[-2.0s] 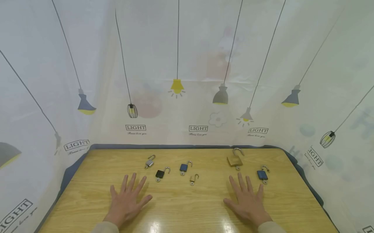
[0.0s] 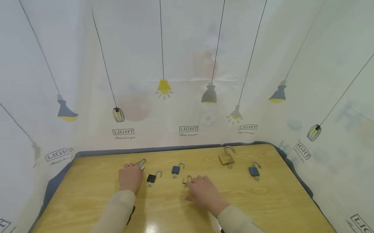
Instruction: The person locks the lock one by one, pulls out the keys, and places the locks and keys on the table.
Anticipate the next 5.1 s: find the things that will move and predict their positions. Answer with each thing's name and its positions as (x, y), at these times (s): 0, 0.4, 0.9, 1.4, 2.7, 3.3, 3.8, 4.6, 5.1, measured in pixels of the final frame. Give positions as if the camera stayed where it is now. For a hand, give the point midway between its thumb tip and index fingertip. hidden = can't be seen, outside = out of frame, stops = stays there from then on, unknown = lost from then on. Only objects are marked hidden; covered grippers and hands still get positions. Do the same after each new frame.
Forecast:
silver padlock: (141, 166) (142, 166) (142, 167) (142, 169) (179, 189) (183, 194) (183, 195) (183, 195) (181, 192)
left hand: (143, 166) (145, 166) (145, 168) (147, 170) (180, 184) (184, 189) (184, 189) (184, 189) (182, 185)
right hand: (187, 189) (184, 191) (182, 192) (184, 191) (185, 177) (180, 177) (182, 177) (181, 181) (187, 188)

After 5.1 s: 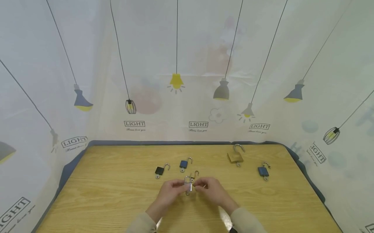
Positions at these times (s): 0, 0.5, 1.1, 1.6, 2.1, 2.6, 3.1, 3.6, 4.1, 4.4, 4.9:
silver padlock: (189, 186) (189, 185) (190, 185) (189, 184) (188, 184) (187, 184) (186, 183) (179, 184) (166, 188) (163, 189) (159, 190)
left hand: (190, 180) (190, 178) (190, 178) (189, 178) (189, 177) (188, 177) (185, 176) (180, 178) (167, 183) (164, 184) (160, 185)
right hand: (194, 183) (189, 188) (188, 189) (189, 186) (188, 187) (188, 188) (188, 193) (192, 195) (193, 194) (192, 193) (188, 195)

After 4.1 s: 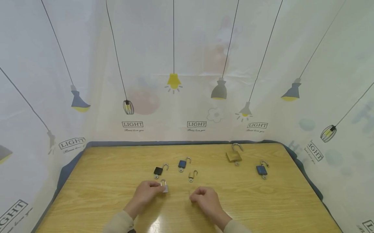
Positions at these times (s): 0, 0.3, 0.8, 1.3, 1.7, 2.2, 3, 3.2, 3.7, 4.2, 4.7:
silver padlock: (165, 188) (162, 189) (158, 190) (156, 190) stops
small silver key: (190, 194) (190, 194) (186, 196) (182, 196) (174, 199) (164, 201) (153, 203) (152, 202) (152, 201) (153, 201) (152, 204)
left hand: (165, 183) (163, 184) (159, 185) (156, 185) (155, 185) (154, 185) (149, 180) (148, 180) (147, 180) (147, 180) (153, 175)
right hand: (191, 194) (191, 193) (186, 195) (184, 196) (176, 199) (167, 200) (158, 203) (157, 203) (157, 202) (157, 201) (178, 193)

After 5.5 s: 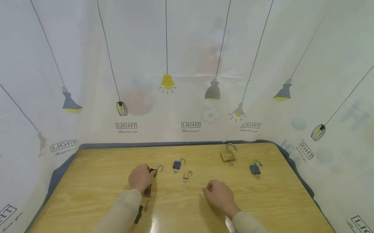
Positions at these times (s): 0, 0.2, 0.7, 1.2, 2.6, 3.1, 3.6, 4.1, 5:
black padlock: (153, 172) (153, 172) (153, 172) (154, 172) (184, 189) (186, 191) (187, 192) stops
small silver key: hidden hidden hidden (154, 179) (184, 196) (186, 199) (187, 200) stops
left hand: (155, 169) (155, 170) (157, 171) (157, 171) (186, 185) (188, 187) (189, 187) stops
right hand: (205, 187) (207, 187) (206, 189) (207, 191) (197, 176) (193, 176) (191, 176) (189, 177) (187, 178)

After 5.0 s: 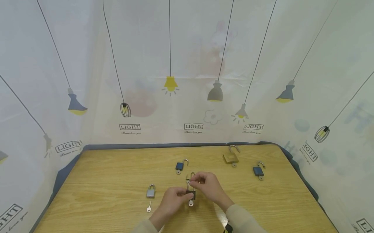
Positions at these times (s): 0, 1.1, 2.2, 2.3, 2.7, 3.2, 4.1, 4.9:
black padlock: (191, 195) (192, 194) (190, 192) (189, 191) stops
small silver key: (191, 203) (191, 202) (189, 200) stops
left hand: (193, 191) (194, 189) (192, 187) (191, 185) (189, 184) stops
right hand: (190, 179) (191, 181) (196, 183) (196, 185) (190, 193) stops

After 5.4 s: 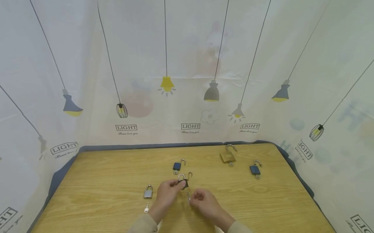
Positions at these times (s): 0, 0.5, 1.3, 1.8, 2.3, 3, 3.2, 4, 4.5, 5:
black padlock: (183, 184) (179, 183) (164, 189) (164, 192) stops
small silver key: (189, 198) (189, 200) (189, 197) (189, 197) (188, 197) (185, 199) (183, 201) (163, 205) stops
left hand: (184, 178) (180, 178) (167, 185) (166, 186) (164, 188) (164, 189) (163, 188) (153, 180) stops
right hand: (190, 197) (190, 197) (190, 197) (190, 196) (189, 197) (186, 199) (184, 200) (165, 205) stops

